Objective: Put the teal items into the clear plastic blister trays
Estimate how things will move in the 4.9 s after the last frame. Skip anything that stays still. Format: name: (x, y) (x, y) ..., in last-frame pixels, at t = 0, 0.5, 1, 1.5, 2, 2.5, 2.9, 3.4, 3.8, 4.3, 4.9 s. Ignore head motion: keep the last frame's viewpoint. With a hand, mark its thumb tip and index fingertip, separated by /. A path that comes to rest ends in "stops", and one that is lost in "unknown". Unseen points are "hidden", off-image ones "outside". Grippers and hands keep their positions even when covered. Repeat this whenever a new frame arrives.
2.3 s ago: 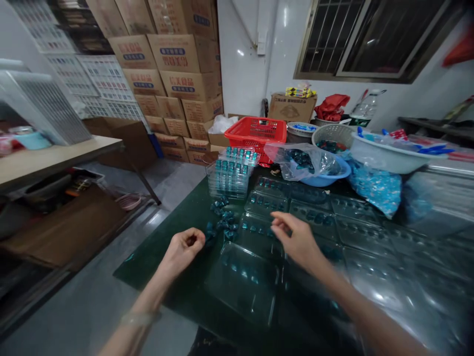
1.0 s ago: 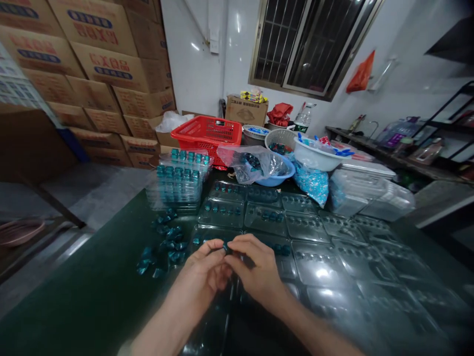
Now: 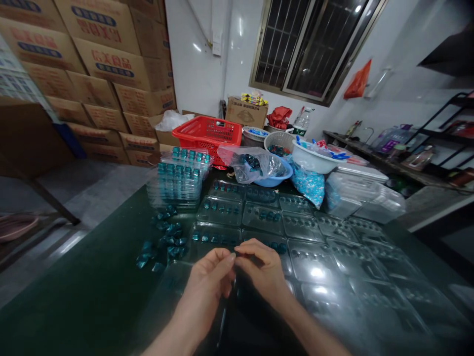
small teal plastic piece: (235, 254) (244, 241) (256, 211) (259, 213) (262, 216) (262, 216) (262, 216) (262, 216) (262, 216) hidden hidden
small teal plastic piece: hidden hidden hidden (130, 275) (130, 280) (187, 277) (202, 276) (216, 269) (240, 233) (245, 210) (247, 212)
left hand: (232, 256)/(235, 261) (230, 249)/(237, 250) (136, 267)/(136, 260) (141, 275)/(145, 266) (141, 281)/(143, 270) (186, 287)/(191, 271) (203, 283)/(210, 268) (220, 270)/(218, 273) (223, 253)/(229, 258) (138, 245)/(137, 242) (145, 271)/(151, 265)
right hand: (239, 260)/(234, 254) (251, 241)/(248, 239) (257, 210)/(257, 210) (253, 215)/(251, 205) (172, 290)/(169, 272) (197, 277)/(194, 277) (210, 276)/(204, 278) (224, 273)/(217, 268) (243, 235)/(243, 232) (249, 209)/(250, 210) (243, 214)/(240, 203)

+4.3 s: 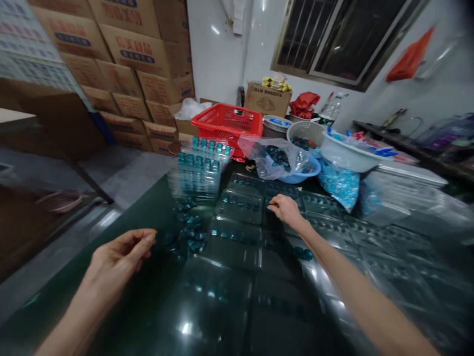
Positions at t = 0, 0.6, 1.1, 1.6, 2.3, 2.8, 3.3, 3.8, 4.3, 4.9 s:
small teal plastic piece: (269, 207) (273, 211) (280, 219) hidden hidden hidden hidden hidden hidden hidden
small teal plastic piece: hidden (166, 260) (203, 264) (276, 181) hidden hidden hidden hidden hidden hidden
small teal plastic piece: hidden hidden hidden hidden (185, 230) (237, 211) (240, 232) (246, 246) (248, 244) (261, 235)
left hand: (162, 237)/(161, 232) (169, 262)/(174, 256) (203, 273)/(204, 275) unknown
right hand: (272, 206)/(273, 206) (267, 212)/(264, 199) (207, 270)/(198, 262) (276, 182)/(276, 182) (270, 178)/(271, 178) (245, 207)/(241, 211) (244, 233)/(236, 237) (252, 249)/(242, 253) (256, 245)/(245, 252) (266, 242)/(261, 239)

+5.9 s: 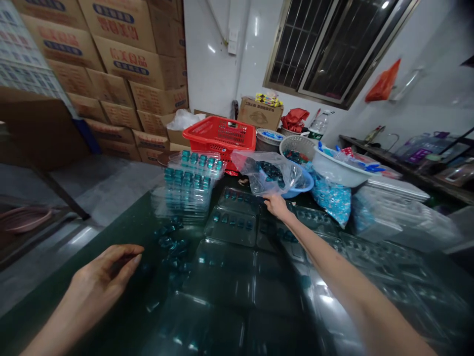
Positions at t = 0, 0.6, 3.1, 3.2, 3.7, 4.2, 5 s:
small teal plastic piece: hidden (143, 270) (268, 203) (272, 203) hidden hidden hidden
small teal plastic piece: hidden hidden hidden hidden (158, 272) (164, 297) (182, 304)
left hand: (141, 262)/(143, 253) (146, 273)/(153, 261) (148, 268)/(150, 256) (148, 267)/(150, 256) (161, 276)/(166, 266) (157, 309)/(165, 289) (147, 311)/(160, 283)

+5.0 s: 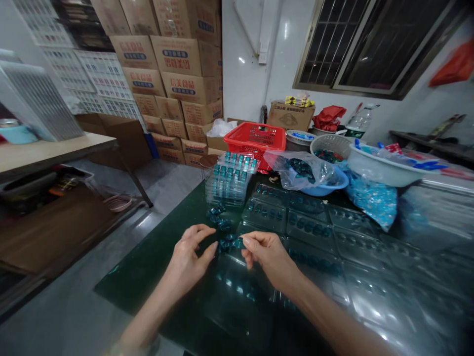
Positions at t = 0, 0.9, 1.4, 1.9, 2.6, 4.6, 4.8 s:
small teal plastic piece: (238, 243) (242, 262) (248, 256) (266, 257) (287, 256) (310, 199) hidden
left hand: (215, 248)/(220, 235) (242, 264)/(242, 265) (250, 262)/(249, 261) (269, 263)/(275, 258) (286, 256)/(290, 253) (188, 241)/(188, 232) (201, 237)/(202, 228)
right hand: (246, 239)/(240, 246) (249, 265)/(243, 277) (256, 262)/(257, 270) (273, 262)/(271, 269) (296, 260)/(289, 254) (304, 201)/(305, 198) (309, 202)/(307, 194)

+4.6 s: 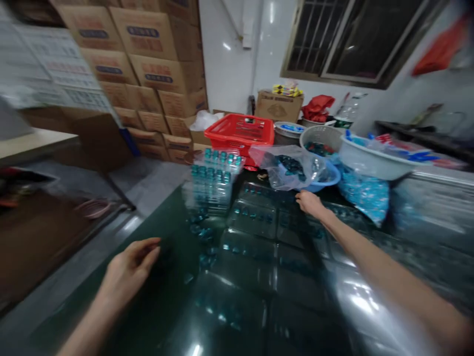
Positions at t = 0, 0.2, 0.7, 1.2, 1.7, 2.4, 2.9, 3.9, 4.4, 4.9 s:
small teal plastic piece: hidden (160, 263) (192, 281) (233, 303) (247, 289) (256, 297) (261, 298) (282, 297) (309, 195) (303, 202)
left hand: (152, 267)/(155, 254) (169, 262)/(173, 248) (188, 291)/(193, 268) (238, 314)/(231, 292) (244, 297)/(238, 275) (249, 291)/(251, 284) (255, 292)/(254, 287) (279, 289)/(283, 303) unknown
right hand: (292, 201)/(293, 198) (297, 202)/(295, 194) (230, 285)/(220, 276) (240, 326)/(237, 305) (253, 306)/(251, 290) (262, 315)/(262, 293) (267, 308)/(268, 309) (283, 309)/(280, 303) (306, 193)/(307, 193) (301, 201)/(302, 202)

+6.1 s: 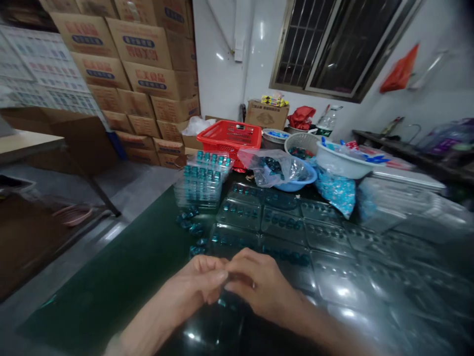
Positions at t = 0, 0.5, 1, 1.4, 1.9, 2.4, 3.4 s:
small teal plastic piece: (226, 276) (297, 196) (294, 201) hidden hidden hidden hidden
small teal plastic piece: hidden hidden hidden (184, 218) (172, 231) (175, 235) (181, 239)
small teal plastic piece: hidden hidden hidden hidden (180, 232) (180, 228) (197, 228)
right hand: (229, 285)/(221, 282) (297, 194)/(298, 194) (291, 199)/(293, 200) (289, 211)/(287, 203) (213, 234)/(209, 224) (185, 228)/(186, 236) (203, 214)/(198, 220)

